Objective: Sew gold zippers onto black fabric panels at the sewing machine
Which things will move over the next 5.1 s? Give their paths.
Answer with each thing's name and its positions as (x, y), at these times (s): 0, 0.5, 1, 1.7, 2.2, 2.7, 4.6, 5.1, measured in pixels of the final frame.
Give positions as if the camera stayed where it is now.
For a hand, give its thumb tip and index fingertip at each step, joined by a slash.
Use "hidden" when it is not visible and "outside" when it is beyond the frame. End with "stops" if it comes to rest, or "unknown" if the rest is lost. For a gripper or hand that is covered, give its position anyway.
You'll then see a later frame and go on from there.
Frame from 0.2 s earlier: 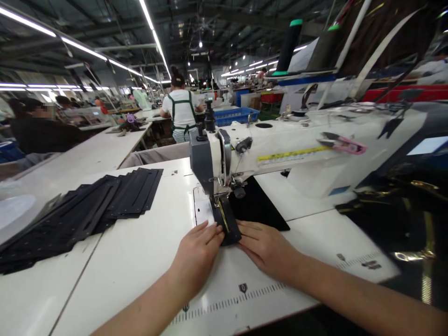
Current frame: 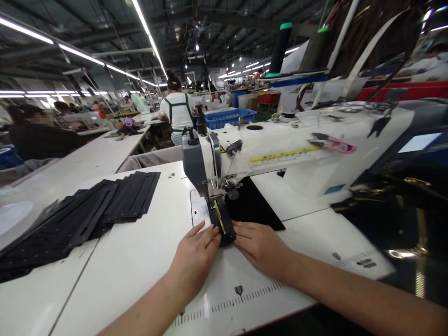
black fabric panel with framed gold zipper: (239, 207) (240, 199) (242, 197) (243, 191) (242, 191) (244, 190) (243, 217) (254, 214)
left hand: (215, 242)/(225, 239) (212, 226)/(220, 227) (213, 227)/(220, 227) (211, 216)/(217, 214) (212, 214)/(215, 214) (211, 214)/(215, 214) (225, 260)/(237, 255) (265, 260)/(275, 243)
right hand: (233, 241)/(222, 242) (230, 228)/(221, 231) (230, 227)/(222, 230) (224, 212)/(218, 216) stops

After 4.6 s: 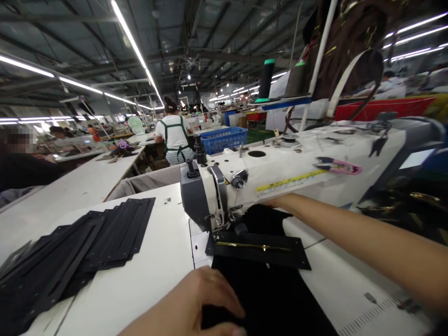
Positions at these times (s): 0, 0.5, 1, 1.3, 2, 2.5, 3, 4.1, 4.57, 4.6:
black fabric panel with framed gold zipper: (259, 261) (267, 248) (265, 255) (257, 237) (263, 235) (269, 238) (265, 232) (270, 232) (249, 291) (247, 292)
left hand: (246, 334)/(259, 323) (291, 316)/(299, 289) (226, 266)/(231, 258) (213, 248)/(218, 250) (218, 256)/(222, 255) (217, 255)/(223, 252) (218, 249)/(220, 251) (215, 242)/(216, 247) (216, 311)/(230, 300) (215, 309)/(230, 296)

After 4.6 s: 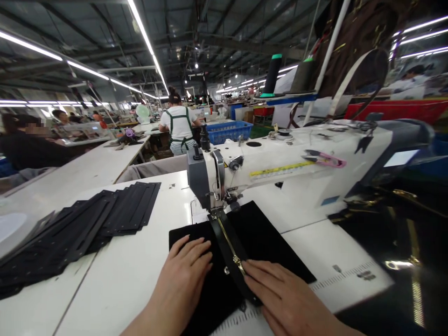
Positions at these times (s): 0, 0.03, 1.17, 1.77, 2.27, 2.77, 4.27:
black fabric panel with framed gold zipper: (237, 252) (235, 252) (251, 253) (254, 254) (253, 254) (249, 263) (250, 275)
left hand: (209, 264)/(221, 258) (209, 263)/(222, 256) (215, 260)/(219, 266) (216, 243)/(221, 242) (216, 241)/(221, 241) (212, 237)/(220, 227) (214, 233)/(220, 229)
right hand: (259, 294)/(239, 277) (258, 286)/(239, 275) (246, 226)/(245, 228) (255, 211)/(249, 211) (251, 200)/(253, 204) (229, 229)/(220, 222) (223, 251)/(227, 244)

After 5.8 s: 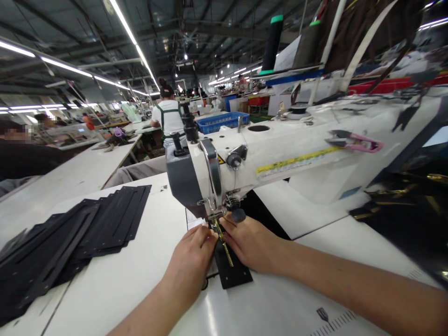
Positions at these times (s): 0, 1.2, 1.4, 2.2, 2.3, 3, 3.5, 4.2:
black fabric panel with framed gold zipper: (251, 213) (246, 225) (243, 202) (247, 221) (247, 218) (245, 217) (249, 206) (249, 207)
left hand: (217, 244)/(223, 237) (215, 275)/(227, 263) (218, 257)/(213, 249) (214, 251)/(222, 251) (214, 247)/(221, 249) (215, 252)/(220, 242) (211, 239)/(218, 233) (210, 235)/(215, 233)
right hand: (224, 234)/(216, 229) (235, 278)/(220, 249) (226, 233)/(232, 244) (234, 253)/(220, 244) (232, 250)/(218, 241) (231, 249)/(221, 236) (227, 231)/(218, 228) (223, 234)/(218, 230)

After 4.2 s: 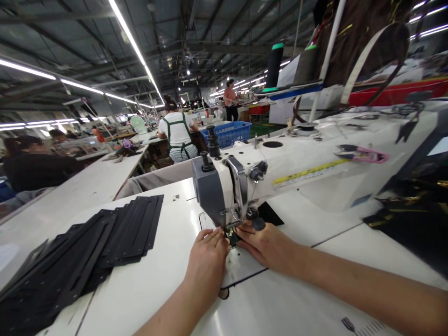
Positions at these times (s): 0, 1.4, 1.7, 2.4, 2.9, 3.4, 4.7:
black fabric panel with framed gold zipper: (265, 215) (282, 235) (271, 248) (272, 240) (270, 230) (281, 226) (278, 227)
left hand: (228, 243)/(233, 241) (238, 252)/(253, 257) (201, 242)/(216, 251) (315, 297)/(322, 273) (228, 251)/(230, 241) (232, 246)/(236, 246) (230, 238)/(232, 241)
right hand: (241, 242)/(235, 238) (246, 261)/(236, 282) unknown

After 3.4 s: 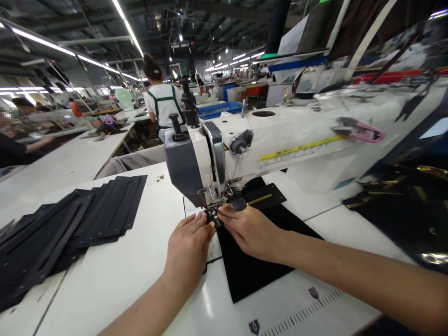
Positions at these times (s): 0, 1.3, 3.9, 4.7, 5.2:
black fabric panel with gold zipper: (433, 250) (433, 250) (433, 250) (433, 250) outside
black slotted zipper frame strip: hidden hidden outside (103, 268) (160, 261)
left hand: (211, 229)/(216, 229) (210, 221)/(212, 224) (66, 251)/(65, 234) unknown

